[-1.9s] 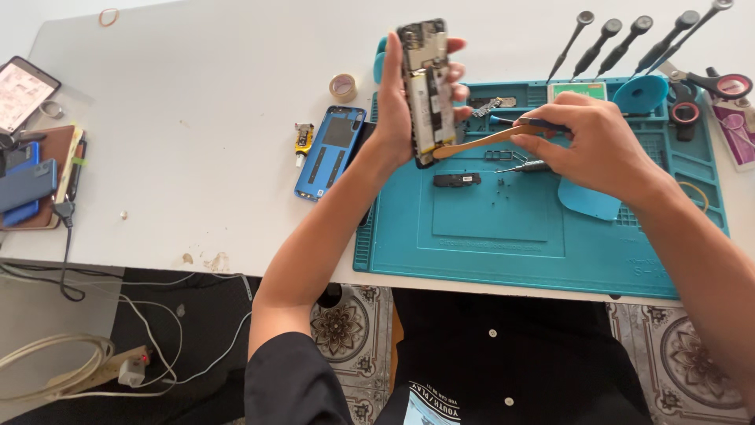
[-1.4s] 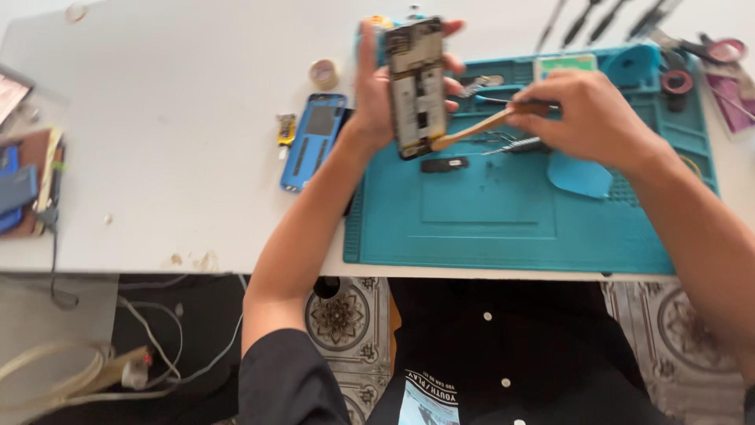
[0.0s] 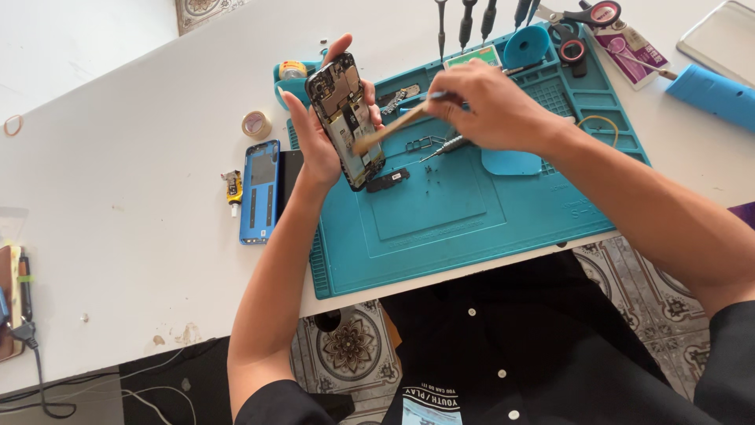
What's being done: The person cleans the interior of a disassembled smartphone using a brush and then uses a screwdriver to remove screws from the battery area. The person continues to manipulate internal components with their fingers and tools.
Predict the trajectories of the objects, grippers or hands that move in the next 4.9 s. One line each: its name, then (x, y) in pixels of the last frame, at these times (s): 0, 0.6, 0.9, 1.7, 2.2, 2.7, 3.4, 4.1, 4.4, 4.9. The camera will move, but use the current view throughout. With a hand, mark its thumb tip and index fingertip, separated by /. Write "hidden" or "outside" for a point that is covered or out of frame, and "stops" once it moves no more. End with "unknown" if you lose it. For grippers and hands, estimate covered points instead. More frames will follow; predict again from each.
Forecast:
opened smartphone: (346, 120) (358, 129) (372, 142) (342, 129) (377, 120) (380, 130) (308, 131) stops
wooden toothbrush: (403, 120) (408, 109) (417, 122) (392, 106) (420, 113) (423, 117) (366, 118) (363, 165) (375, 155) (376, 155)
blue pry tool: (439, 97) (445, 97) (454, 112) (432, 98) (430, 98) (423, 112) (409, 105) (408, 142) (416, 129) (418, 129)
left hand: (277, 98)/(343, 40) (314, 103)/(344, 46) (343, 123)/(344, 69) (303, 98)/(341, 64) (404, 147)/(353, 89) (413, 159)/(362, 101) (260, 94)/(333, 72) (264, 87)/(337, 69) (269, 87)/(337, 70) (272, 89)/(336, 70)
right hand: (420, 108)/(428, 106) (424, 102)/(439, 100) (413, 119)/(447, 118) (396, 104)/(426, 107) (405, 131)/(432, 108) (396, 139)/(414, 117) (384, 112)/(392, 108) (384, 160)/(397, 158) (390, 149)/(416, 147) (388, 149)/(409, 140)

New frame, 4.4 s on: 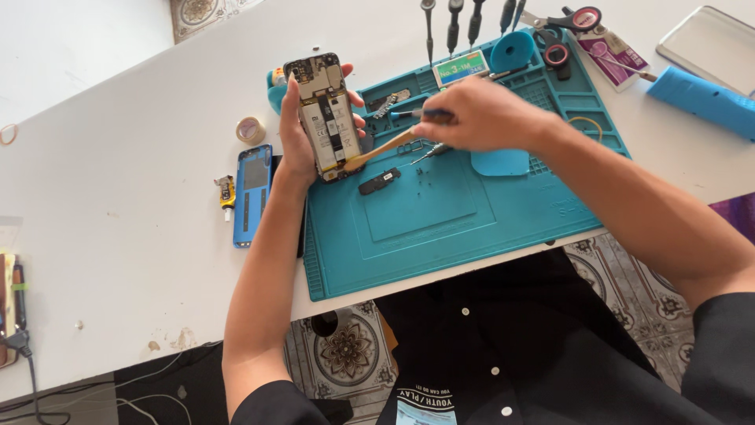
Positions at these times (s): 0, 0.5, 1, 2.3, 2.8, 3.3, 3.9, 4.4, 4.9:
opened smartphone: (324, 116) (324, 117) (325, 116) (341, 118) (343, 113) stops
wooden toothbrush: (393, 143) (395, 143) (406, 140) (399, 153) (409, 127) (404, 107) (397, 115) (401, 87) (407, 117)
blue pry tool: (436, 116) (438, 116) (438, 107) (442, 125) (460, 90) (459, 79) (454, 87) (464, 72) (464, 80)
left hand: (289, 70)/(355, 55) (291, 72)/(354, 56) (295, 67)/(355, 56) (318, 68)/(371, 56) (321, 64)/(373, 51) (277, 76)/(375, 45) (281, 71)/(378, 43) (293, 66)/(377, 43) (307, 63)/(378, 35)
right hand: (409, 137)/(434, 135) (409, 136)/(428, 128) (403, 130)/(435, 117) (418, 140)/(428, 130) (423, 107)/(445, 99) (418, 85)/(438, 72) (412, 99)/(437, 97) (419, 73)/(446, 78) (423, 93)/(447, 87)

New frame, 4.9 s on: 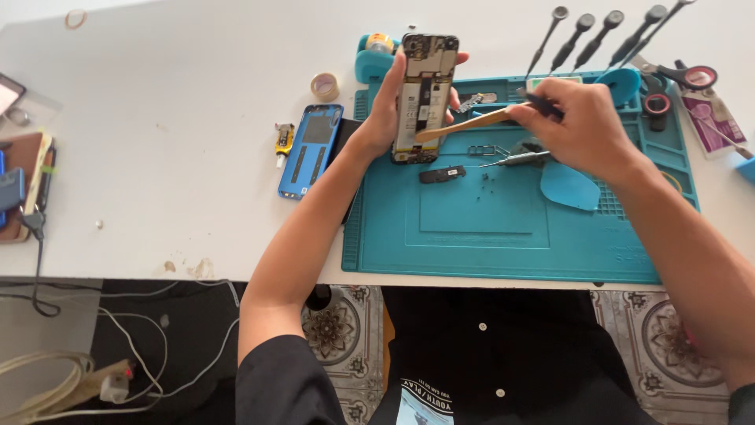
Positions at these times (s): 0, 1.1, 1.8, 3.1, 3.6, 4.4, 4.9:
wooden toothbrush: (474, 123) (473, 107) (471, 94) (495, 73) (474, 90) (511, 79) (496, 86)
blue pry tool: (544, 105) (543, 98) (556, 92) (571, 70) (540, 92) (590, 70) (573, 82)
left hand: (405, 40)/(478, 35) (403, 37)/(478, 29) (394, 66)/(489, 64) (393, 59)/(469, 64) (392, 54)/(469, 58) (409, 52)/(489, 48) (397, 55)/(479, 58)
right hand: (499, 105)/(523, 106) (499, 96)/(532, 108) (509, 76)/(528, 82) (527, 43)/(545, 65) (496, 81)/(512, 92) (540, 68)/(567, 80) (529, 81)/(554, 92)

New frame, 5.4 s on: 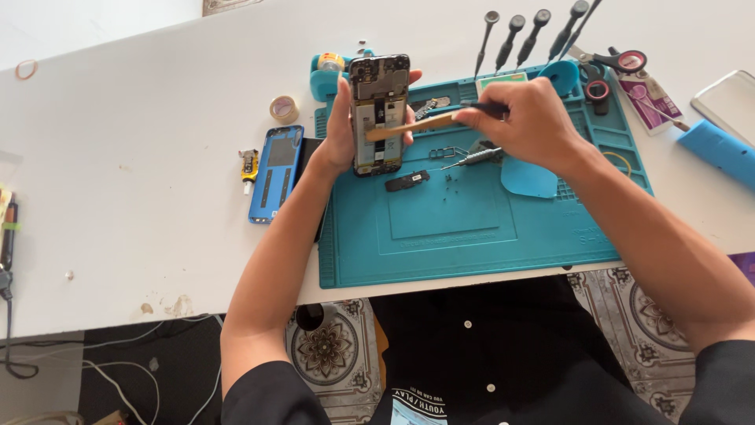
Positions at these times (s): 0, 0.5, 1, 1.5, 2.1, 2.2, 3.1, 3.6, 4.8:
opened smartphone: (380, 114) (377, 116) (373, 115) (371, 116) (380, 118) (384, 120) (399, 127) (388, 120) (394, 122)
wooden toothbrush: (425, 124) (465, 68) (482, 61) (475, 104) stops
blue pry tool: (490, 109) (529, 67) (541, 59) (492, 106) (457, 128) (455, 124) (456, 114) (474, 94) (480, 81)
left hand: (342, 72)/(425, 66) (334, 75)/(419, 67) (334, 72)/(415, 67) (331, 76)/(411, 69) (347, 79)/(416, 77) (353, 83)/(423, 83) (382, 94)/(437, 92) (363, 81)/(425, 81) (371, 83)/(428, 84)
right hand: (454, 115)/(477, 114) (493, 42)/(517, 78) (505, 33)/(512, 57) (474, 109)/(485, 103) (443, 137)/(439, 122) (444, 129)/(438, 116) (446, 123)/(445, 107) (474, 88)/(475, 92) (489, 82)/(492, 75)

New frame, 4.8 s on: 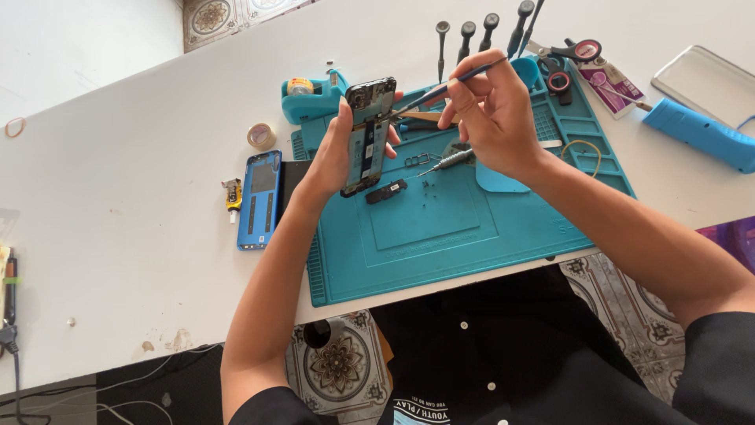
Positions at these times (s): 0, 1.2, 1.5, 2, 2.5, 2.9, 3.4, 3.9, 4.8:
left hand: (339, 101)/(398, 94) (356, 110)/(407, 101) (346, 104)/(403, 96) (346, 104)/(402, 95) (351, 107)/(403, 96) (340, 101)/(401, 93) (343, 102)/(401, 94) stops
right hand: (455, 86)/(457, 79) (453, 88)/(450, 77) (448, 100)/(445, 90) (446, 102)/(440, 95) (451, 93)/(448, 84) (454, 90)/(451, 83) (450, 97)/(447, 89) (461, 73)/(457, 72) (452, 87)/(447, 82)

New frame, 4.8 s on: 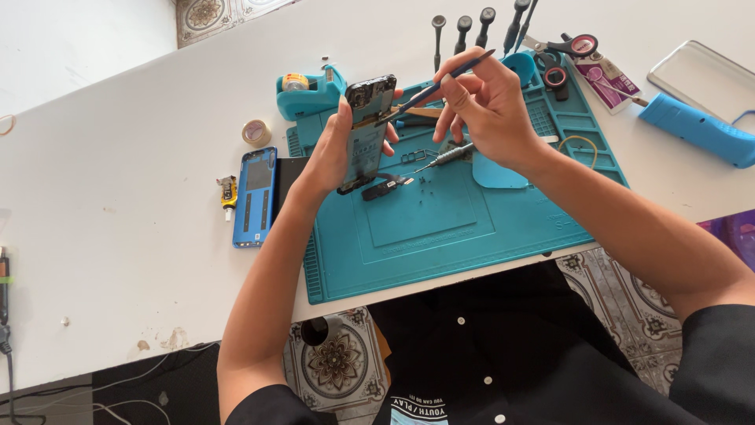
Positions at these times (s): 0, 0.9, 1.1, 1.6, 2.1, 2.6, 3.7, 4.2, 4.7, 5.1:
opened smartphone: (366, 132) (339, 126) (336, 122) (293, 109) stops
blue pry tool: (438, 86) (419, 154) (419, 143) (410, 124) (411, 127) (411, 125) stops
left hand: (341, 101)/(399, 92) (352, 113)/(365, 86) (346, 108)/(357, 73) (289, 84)/(282, 54) (287, 85)/(282, 56) (284, 86)/(279, 55) (282, 86)/(282, 56) (278, 85)/(278, 55) (275, 86)/(279, 54) (278, 87)/(285, 56)
right hand: (447, 84)/(442, 79) (417, 163)/(423, 160) (417, 148)/(422, 143) (415, 123)/(404, 119) (413, 129)/(404, 125) (413, 127)/(406, 125) (416, 121)/(412, 133) (418, 117)/(413, 129) (422, 112)/(412, 128) (422, 112)/(415, 134)

